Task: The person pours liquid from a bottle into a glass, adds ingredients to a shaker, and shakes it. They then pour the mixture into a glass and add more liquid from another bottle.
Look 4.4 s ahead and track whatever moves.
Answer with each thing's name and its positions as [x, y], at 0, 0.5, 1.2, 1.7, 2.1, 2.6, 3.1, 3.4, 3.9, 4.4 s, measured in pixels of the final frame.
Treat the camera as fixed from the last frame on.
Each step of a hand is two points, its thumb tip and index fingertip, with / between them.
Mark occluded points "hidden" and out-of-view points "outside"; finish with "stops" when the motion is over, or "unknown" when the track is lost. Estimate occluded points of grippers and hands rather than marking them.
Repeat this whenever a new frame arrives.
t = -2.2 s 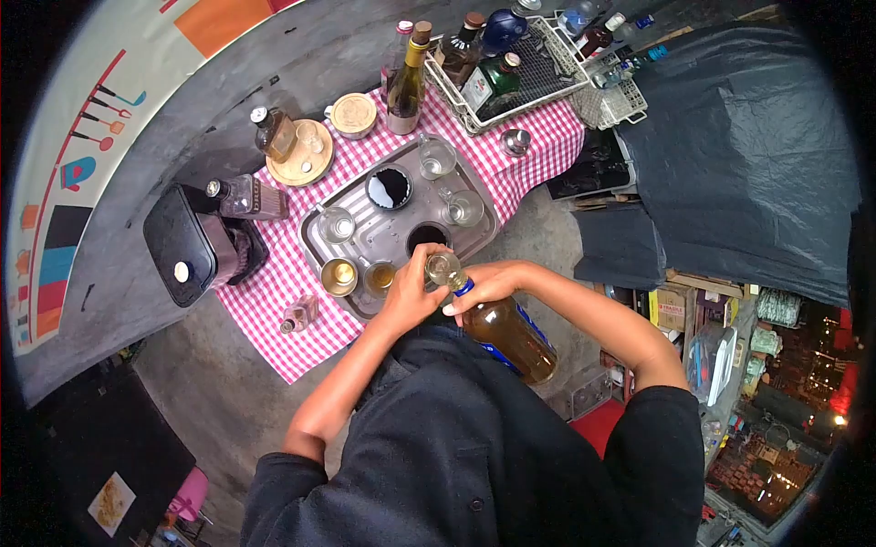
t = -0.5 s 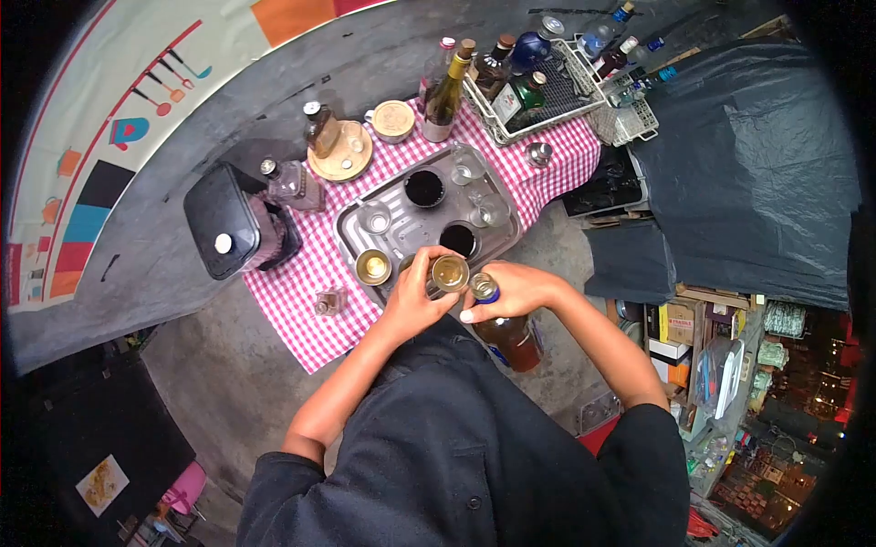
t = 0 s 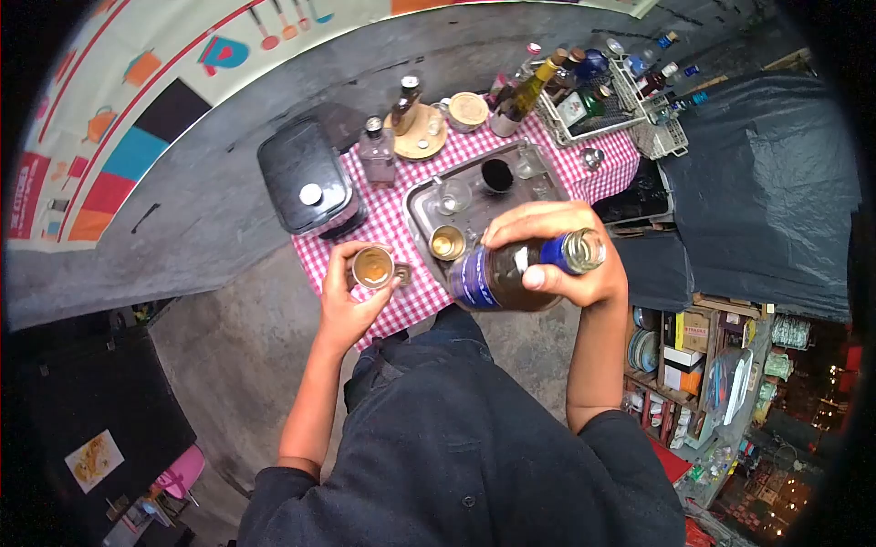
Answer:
tall liquor bottle with blue label: [513, 273] [355, 247] [359, 251] stops
clear measuring shot glass: [372, 268] [285, 296] [290, 288] [304, 286] [359, 284] [441, 270] [441, 258] [443, 254] stops
left hand: [393, 281]/[371, 248] [307, 302]/[281, 277] [310, 295]/[287, 270] [327, 295]/[304, 267] [380, 294]/[358, 265] [459, 279]/[439, 256] [455, 264]/[433, 248] [459, 259]/[432, 248] [456, 249]/[432, 239] [458, 263]/[437, 238]
right hand: [520, 285]/[501, 246] [321, 256]/[325, 230] [332, 258]/[337, 235] [353, 272]/[352, 221] [474, 268]/[479, 219] [485, 271]/[476, 231] [484, 272]/[475, 235] [486, 272]/[475, 235] [484, 272]/[475, 235] [485, 273]/[479, 226]

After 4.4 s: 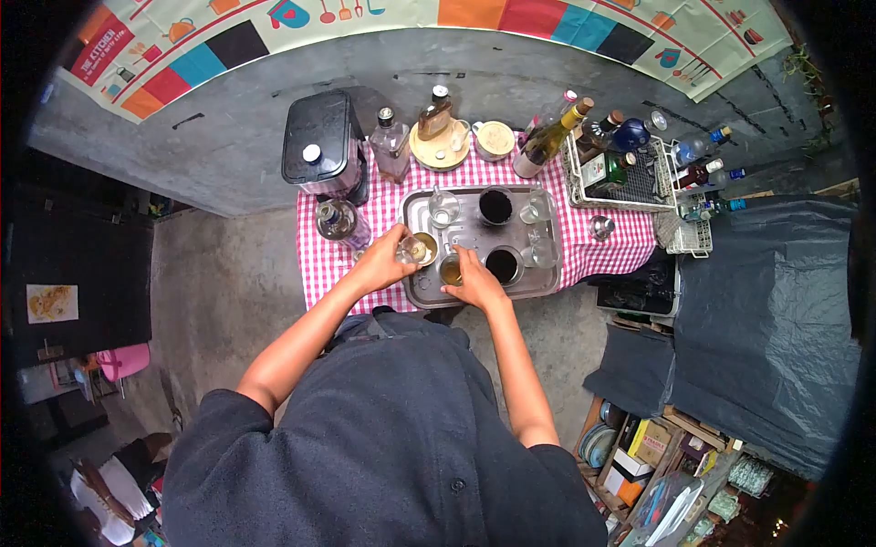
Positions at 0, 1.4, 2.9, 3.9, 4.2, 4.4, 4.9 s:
clear measuring shot glass: [411, 250] [287, 259] [390, 247] [478, 269] [489, 273] [495, 271] [499, 269]
small square glass bottle of amber liquid: [360, 254] [368, 259] [448, 276] [546, 293] [554, 295] [559, 294] [565, 294]
left hand: [416, 265]/[407, 236] [297, 273]/[292, 247] [396, 273]/[398, 231] [478, 296]/[504, 248] [491, 297]/[510, 255] [498, 296]/[517, 255] [503, 298]/[518, 255]
right hand: [444, 291]/[457, 245] [357, 270]/[376, 246] [434, 308]/[455, 275] [542, 322]/[558, 283] [551, 322]/[566, 281] [556, 323]/[570, 282] [563, 323]/[577, 286]

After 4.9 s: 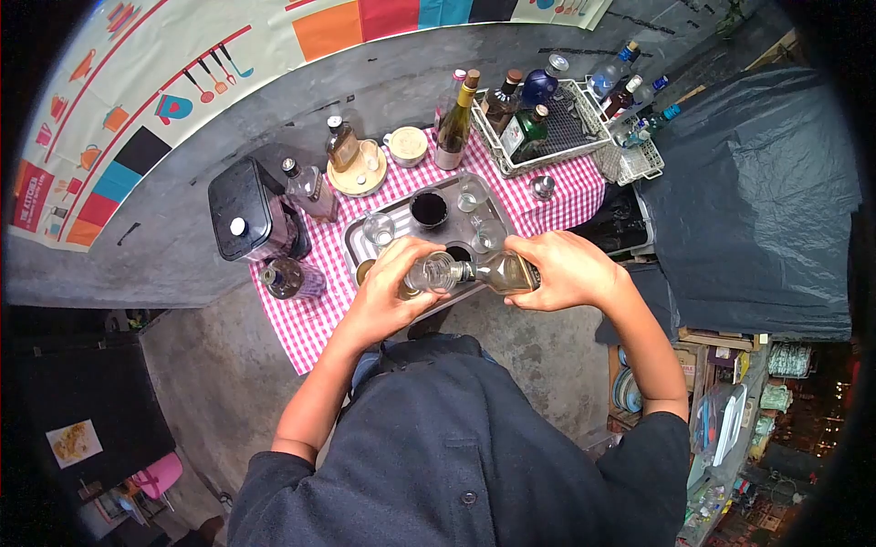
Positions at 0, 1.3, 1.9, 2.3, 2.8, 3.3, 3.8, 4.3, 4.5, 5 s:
clear measuring shot glass: [430, 272] [352, 276] [290, 287] [284, 286] [291, 281] [290, 281] [258, 274] [233, 290] [228, 300] [237, 307]
small square glass bottle of amber liquid: [504, 272] [410, 280] [350, 290] [339, 290] [348, 285] [346, 287] [316, 283] [303, 306] [304, 318] [316, 307]
left hand: [445, 298]/[442, 252] [368, 305]/[357, 254] [302, 315]/[295, 261] [297, 314]/[293, 255] [303, 310]/[300, 255] [305, 310]/[290, 254] [272, 302]/[255, 246] [245, 314]/[229, 265] [240, 324]/[227, 277] [248, 329]/[235, 283]
right hand: [515, 300]/[517, 258] [411, 316]/[415, 262] [372, 321]/[374, 268] [368, 320]/[380, 275] [379, 315]/[388, 269] [364, 324]/[375, 273] [328, 304]/[330, 254] [307, 327]/[313, 292] [315, 334]/[311, 303] [321, 321]/[322, 288]

